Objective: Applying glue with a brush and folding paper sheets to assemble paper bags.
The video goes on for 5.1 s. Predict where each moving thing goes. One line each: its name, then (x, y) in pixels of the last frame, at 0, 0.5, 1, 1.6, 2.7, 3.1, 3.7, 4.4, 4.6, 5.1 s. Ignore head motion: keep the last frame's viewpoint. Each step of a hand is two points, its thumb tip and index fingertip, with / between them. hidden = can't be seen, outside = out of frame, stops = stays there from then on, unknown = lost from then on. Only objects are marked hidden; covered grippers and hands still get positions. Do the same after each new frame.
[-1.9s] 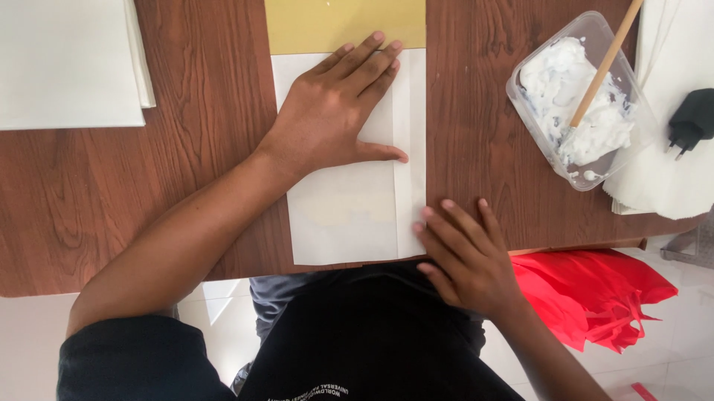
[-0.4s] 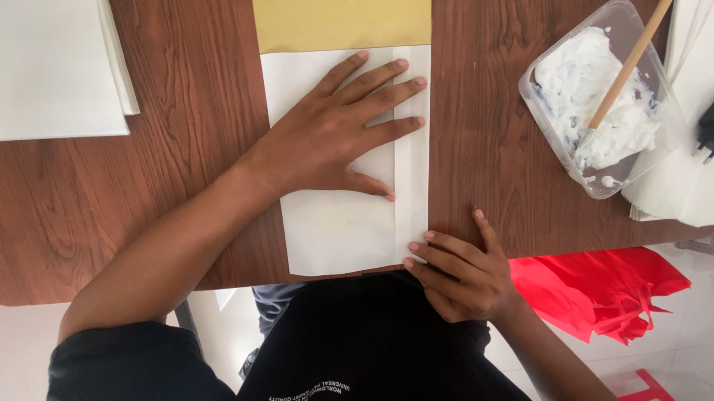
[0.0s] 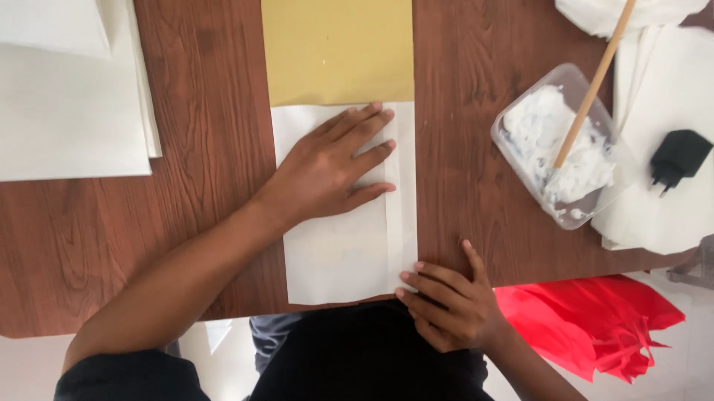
wooden-handled glue brush: (592, 91) (592, 91) (592, 91) (592, 91) (592, 91) (592, 91) (592, 91) (605, 76) (605, 74) outside
left hand: (397, 186)/(389, 148) (392, 175)/(380, 148) (386, 170)/(384, 145) (384, 160)/(387, 134) (394, 173)/(392, 132) (396, 175)/(393, 133) (395, 173)/(394, 129) (374, 164)/(395, 147) (380, 178)/(412, 161) (388, 165)/(411, 144)
right hand: (415, 306)/(398, 294) (407, 307)/(400, 301) (419, 236)/(414, 206) (401, 238)/(394, 203) (399, 325)/(388, 269) (420, 326)/(401, 290) (390, 346)/(379, 278) (602, 59)/(615, 64) (591, 58)/(595, 71) outside

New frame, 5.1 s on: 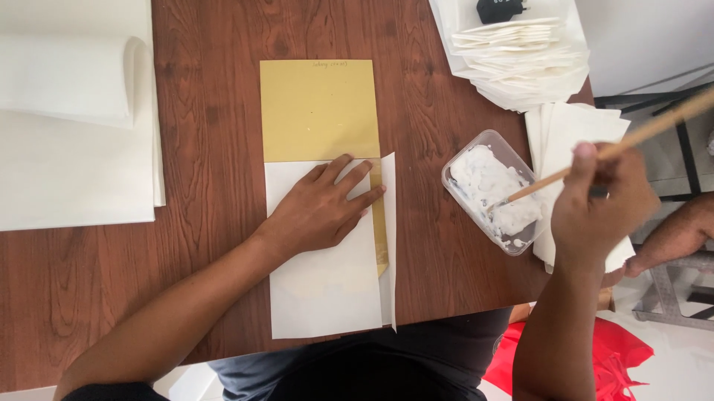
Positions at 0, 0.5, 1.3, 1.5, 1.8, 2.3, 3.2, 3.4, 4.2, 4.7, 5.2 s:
wooden-handled glue brush: (608, 151) (584, 164) (436, 254) (415, 251) (409, 233) (394, 228) (393, 233) (449, 210) (559, 215) (566, 223) (480, 262)
left hand: (363, 207)/(380, 189) (353, 200)/(385, 193) (349, 189)/(334, 175) (350, 190)/(333, 177) (342, 203)/(337, 177) (348, 225)/(338, 177) (353, 225)/(341, 172) (357, 225)/(339, 170) (360, 226)/(342, 170) (359, 222)/(342, 170) (344, 214)/(342, 170)
right hand: (592, 141)/(587, 155) (576, 157)/(574, 168) (473, 252)/(474, 247) (440, 235)/(439, 232) (424, 215)/(436, 217) (418, 216)/(432, 218) (454, 230)/(457, 235) (544, 232)/(536, 226) (586, 217)/(563, 221) (585, 217)/(562, 225) (489, 257)/(482, 257)

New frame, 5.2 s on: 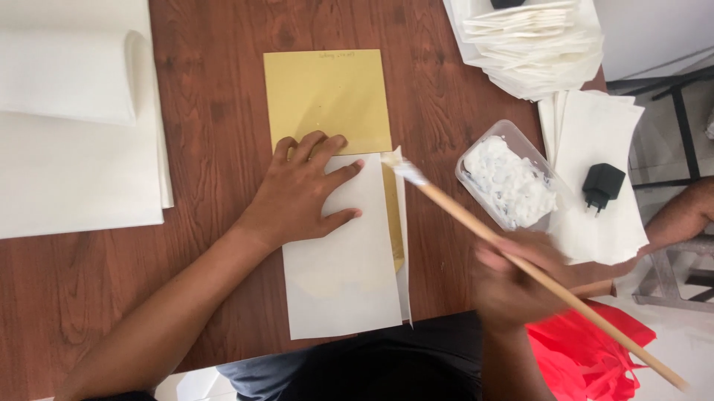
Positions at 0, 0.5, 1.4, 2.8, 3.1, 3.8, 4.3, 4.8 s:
wooden-handled glue brush: (527, 266) (465, 250) (480, 278) (511, 287) (502, 281) (494, 294) (567, 262) (572, 219)
left hand: (359, 213)/(355, 167) (354, 214)/(357, 173) (359, 234)/(357, 172) (358, 245)/(358, 172) (357, 247)/(358, 172) (357, 252)/(359, 172) stops
right hand: (514, 255)/(505, 254) (438, 223)/(440, 219) (439, 248)/(440, 243) (458, 256)/(450, 255) (442, 252)/(439, 255) (450, 268)/(446, 261) (566, 263)/(598, 292) (583, 216)/(566, 213)

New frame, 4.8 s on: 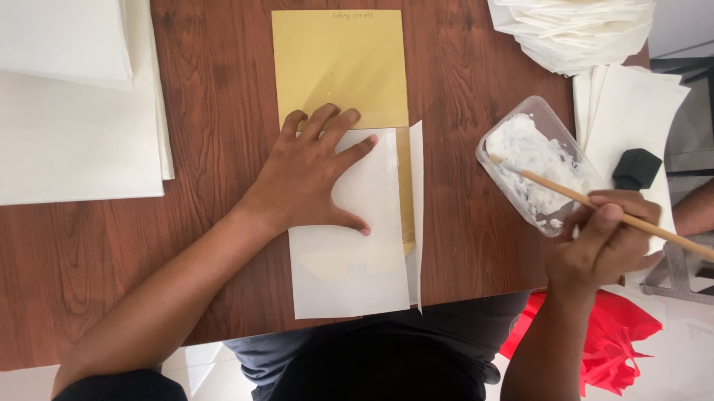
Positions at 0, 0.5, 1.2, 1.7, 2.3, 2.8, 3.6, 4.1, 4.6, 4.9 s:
wooden-handled glue brush: (605, 208) (619, 231) (481, 307) (486, 315) (500, 317) (496, 342) (492, 329) (471, 355) (541, 321) (599, 213)
left hand: (368, 237)/(370, 141) (369, 237)/(369, 140) (363, 247)/(367, 139) (364, 246)/(368, 139) (376, 261)/(373, 139) stops
right hand: (619, 205)/(598, 201) (652, 229)/(630, 232) (477, 302)/(472, 291) (468, 298)/(466, 292) (487, 304)/(480, 296) (490, 336)/(481, 326) (490, 327)/(483, 320) (475, 366)/(470, 354) (595, 337)/(587, 363) (632, 218)/(609, 211)

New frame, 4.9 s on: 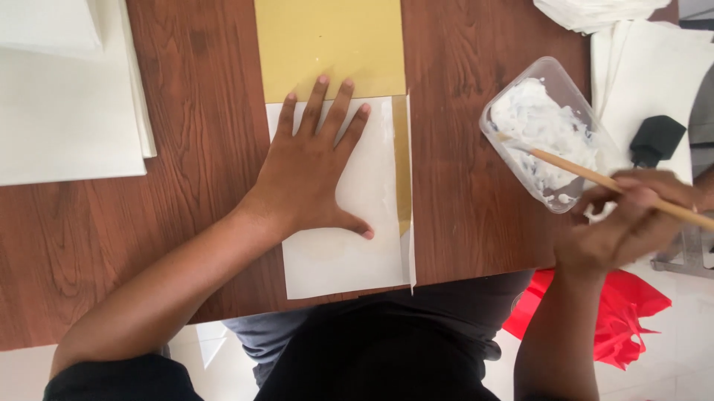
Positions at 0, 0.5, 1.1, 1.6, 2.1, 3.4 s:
wooden-handled glue brush: (614, 185) (620, 244) (476, 325) (469, 339) (464, 340) (468, 355)
right hand: (651, 190)/(625, 183) (641, 237)/(683, 260) (505, 352)/(493, 334) (487, 368)/(480, 350) (480, 365)/(470, 347) (492, 383)/(474, 356)

